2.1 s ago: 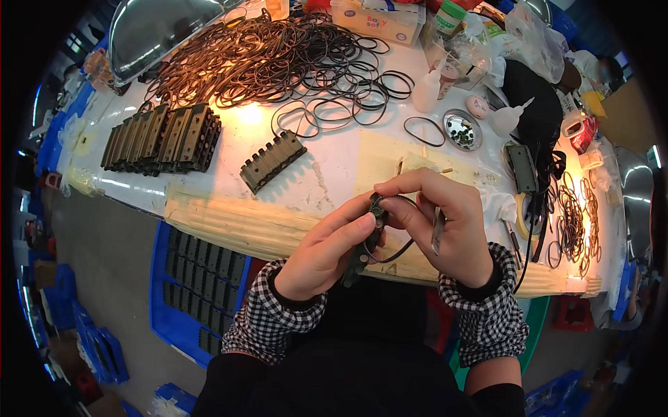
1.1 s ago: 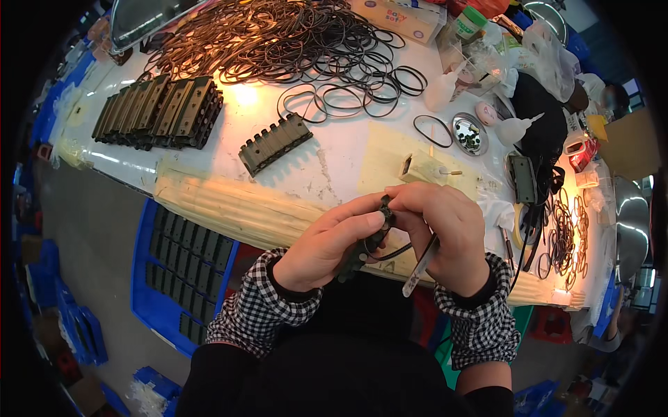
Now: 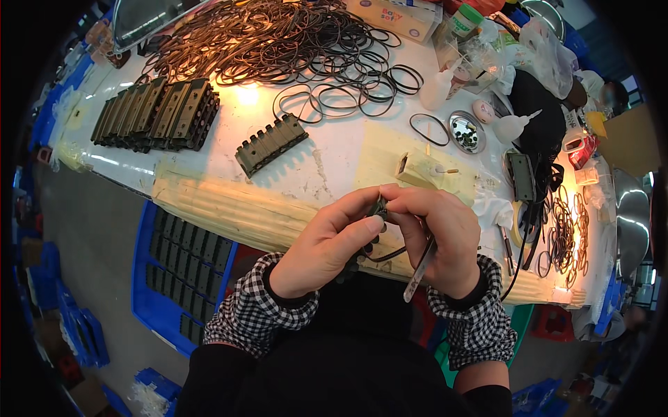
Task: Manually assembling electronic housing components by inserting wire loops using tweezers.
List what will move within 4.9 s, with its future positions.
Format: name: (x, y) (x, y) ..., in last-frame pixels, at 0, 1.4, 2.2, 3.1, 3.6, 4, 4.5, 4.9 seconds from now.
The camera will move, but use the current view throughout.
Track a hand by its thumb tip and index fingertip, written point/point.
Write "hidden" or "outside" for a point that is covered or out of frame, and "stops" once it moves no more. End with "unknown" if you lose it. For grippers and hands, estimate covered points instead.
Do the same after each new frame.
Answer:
dark green plastic chassis housing: (365, 238) (368, 233) (372, 231) (363, 217) stops
black rubber track loop: (388, 235) (390, 229) (391, 226) (380, 212) (372, 212) stops
metal tweezers: (423, 263) (427, 262) (414, 246) (406, 280) (416, 277) (412, 274) (385, 298) (374, 313)
left hand: (379, 220)/(396, 188) (379, 208)/(389, 180) (373, 205)/(375, 173) (361, 179)/(363, 170) (361, 176)/(367, 167) (360, 177)/(364, 166) (363, 176)/(368, 165) (366, 176)/(369, 165)
right hand: (393, 214)/(396, 202) (397, 214)/(395, 199) (392, 211)/(388, 198) (391, 246)/(393, 236) (377, 256)/(381, 241) (372, 258)/(378, 248) (374, 267)/(377, 258) (375, 275)/(371, 262)

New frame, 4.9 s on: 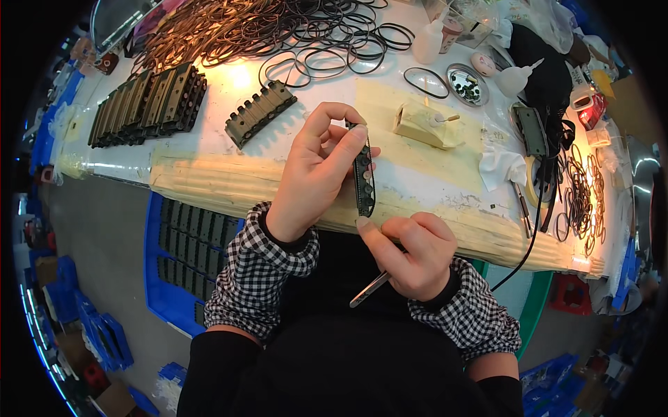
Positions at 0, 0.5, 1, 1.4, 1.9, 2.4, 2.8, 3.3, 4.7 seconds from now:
dark green plastic chassis housing: (363, 172) (365, 181) (359, 177) (374, 203) (371, 204) (367, 199) (368, 201) (368, 206) (366, 196)
black rubber track loop: (364, 172) (366, 181) (360, 177) (375, 203) (370, 206) (368, 200) (370, 202) (370, 207) (367, 200)
metal tweezers: (380, 281) (433, 229) (431, 219) (469, 211) (459, 200) (436, 220) (436, 222) (437, 226) (454, 229)
left hand: (359, 133)/(361, 122) (357, 137)/(362, 126) (344, 132)/(349, 120) (380, 176)/(372, 124) (384, 219)/(388, 185) (371, 210)/(380, 182) (377, 209)/(379, 185) (379, 212)/(379, 193) (379, 207)/(369, 191)
right hand: (379, 239)/(372, 224) (382, 221)/(380, 220) (396, 204)/(382, 224) (419, 186)/(408, 166) (413, 203)/(402, 192) (403, 205)/(399, 185) (405, 208)/(396, 188) (405, 210)/(398, 194) (418, 222)/(419, 199)

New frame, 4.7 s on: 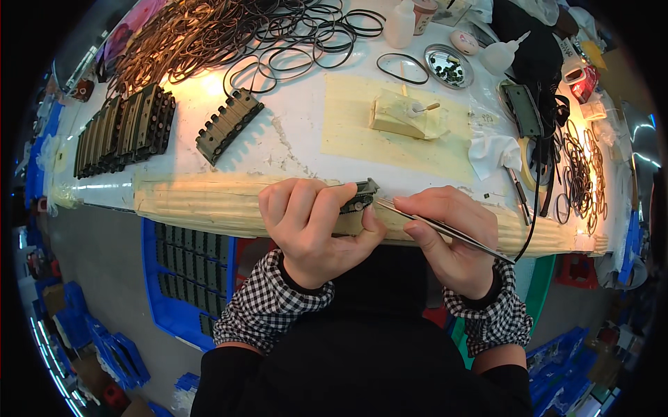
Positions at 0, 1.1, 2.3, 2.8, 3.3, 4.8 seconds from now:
metal tweezers: (444, 230) (413, 260) (425, 234) (423, 219) (412, 241) (427, 197)
right hand: (404, 226)/(402, 201) (386, 227)/(389, 210) (383, 227)/(384, 210) (384, 219)/(383, 203) (374, 234)/(381, 218) (385, 194)/(396, 186)

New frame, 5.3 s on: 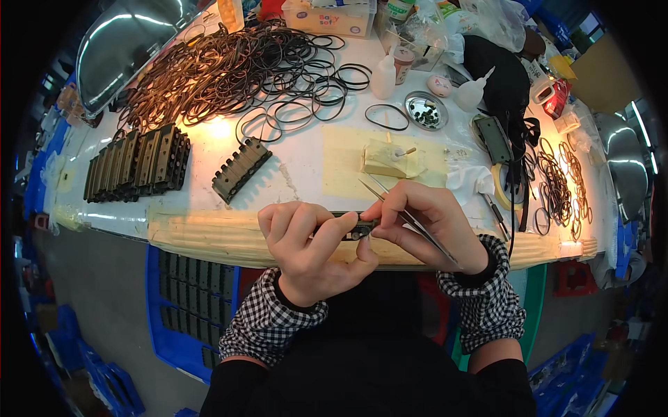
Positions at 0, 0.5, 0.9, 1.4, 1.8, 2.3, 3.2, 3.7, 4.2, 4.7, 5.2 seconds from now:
dark green plastic chassis housing: (347, 227) (343, 192) (345, 188) (349, 191) (350, 191) (351, 192) (351, 193) (355, 197) (371, 215) (372, 215) (345, 195)
black rubber track loop: (349, 231) (345, 196) (347, 192) (351, 195) (351, 195) (353, 196) (352, 197) hidden hidden hidden (348, 203)
metal tweezers: (412, 222) (455, 176) (462, 176) (438, 174) (440, 175) (436, 170) (442, 176) (476, 183) (445, 198) (450, 195) (431, 172)
thin glue applicator stick: (408, 151) (408, 151) (417, 148) (390, 176) (392, 174) (405, 150) (395, 174) (416, 158) (391, 187) (395, 185) (403, 152)
left hand: (353, 238)/(350, 222) (352, 201)/(343, 184) (353, 200)/(347, 180) (357, 202)/(352, 183) (360, 203)/(353, 183) (359, 205)/(354, 185) (360, 204)/(353, 186) (345, 197)/(343, 189) (344, 194)/(356, 201) (350, 199)/(359, 201) (351, 209)/(345, 189)
right hand: (380, 232)/(391, 225) (428, 155)/(431, 143) (431, 151)/(438, 145) (409, 160)/(404, 163) (410, 158)/(405, 159) (419, 148)/(423, 144) (410, 161)/(408, 161) (437, 157)/(442, 151) (398, 183)/(405, 179) (412, 175)/(417, 173) (412, 154)/(417, 142)

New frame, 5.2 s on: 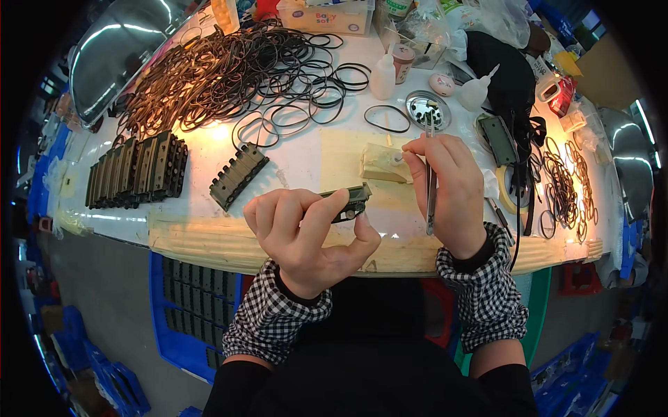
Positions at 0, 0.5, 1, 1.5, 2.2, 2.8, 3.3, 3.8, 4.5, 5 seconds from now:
dark green plastic chassis housing: (340, 204) (338, 207) (341, 209) (343, 210) (348, 218) (339, 213) (353, 226) (350, 227) (334, 211) (323, 197)
black rubber track loop: (343, 213) (341, 214) (344, 216) (345, 216) (350, 226) (341, 218) (346, 227) (350, 229) (332, 202) (326, 206)
metal tweezers: (431, 177) (435, 227) (437, 229) (451, 229) (451, 229) (453, 217) (416, 219) (426, 227) (446, 199) (412, 218)
left hand: (348, 219)/(340, 199) (352, 218)/(340, 200) (356, 219)/(345, 203) (355, 221)/(344, 205) (360, 228)/(352, 214) (355, 225)/(344, 210) (362, 234)/(356, 218) (362, 239)/(353, 215) (330, 218)/(325, 191) (324, 211)/(335, 182)
right hand: (411, 159)/(416, 146) (389, 229)/(393, 201) (388, 228)/(391, 209) (398, 228)/(407, 206) (393, 234)/(407, 219) (405, 224)/(412, 202) (375, 230)/(385, 212) (392, 232)/(405, 229) (406, 193)/(414, 191) (375, 213)/(378, 196)

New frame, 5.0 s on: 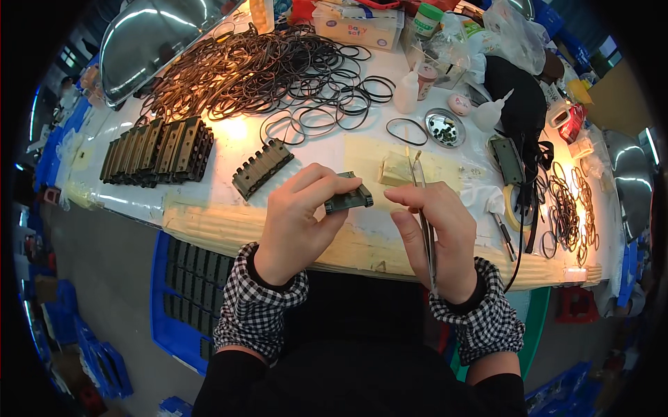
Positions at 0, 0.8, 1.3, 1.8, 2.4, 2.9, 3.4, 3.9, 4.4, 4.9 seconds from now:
dark green plastic chassis housing: (344, 195) (380, 213) (386, 212) (383, 227) (375, 255) (345, 236) (335, 203) (161, 149) (302, 196) (322, 220)
black rubber track loop: (347, 203) (361, 209) (368, 205) (365, 226) (375, 255) (326, 234) (316, 206) (310, 201) (304, 196) (300, 217)
metal tweezers: (426, 220) (430, 220) (441, 212) (439, 216) (430, 254) (448, 217) (447, 221) (443, 230) (437, 235) (435, 236)
left hand: (343, 209)/(357, 182) (383, 231)/(383, 193) (369, 218)/(363, 167) (363, 210)/(376, 195) (346, 235)/(353, 251) (311, 247)/(342, 205) (308, 212)/(326, 173) (173, 156)/(158, 149) (292, 219)/(293, 188) (289, 227)/(325, 194)
right hand: (392, 213)/(398, 197) (388, 217)/(397, 195) (403, 198)/(400, 190) (403, 195)/(395, 203) (409, 268)/(397, 241) (404, 250)/(412, 188) (412, 228)/(418, 196) (411, 235)/(415, 211) (403, 241)/(406, 214) (402, 242)/(403, 213)

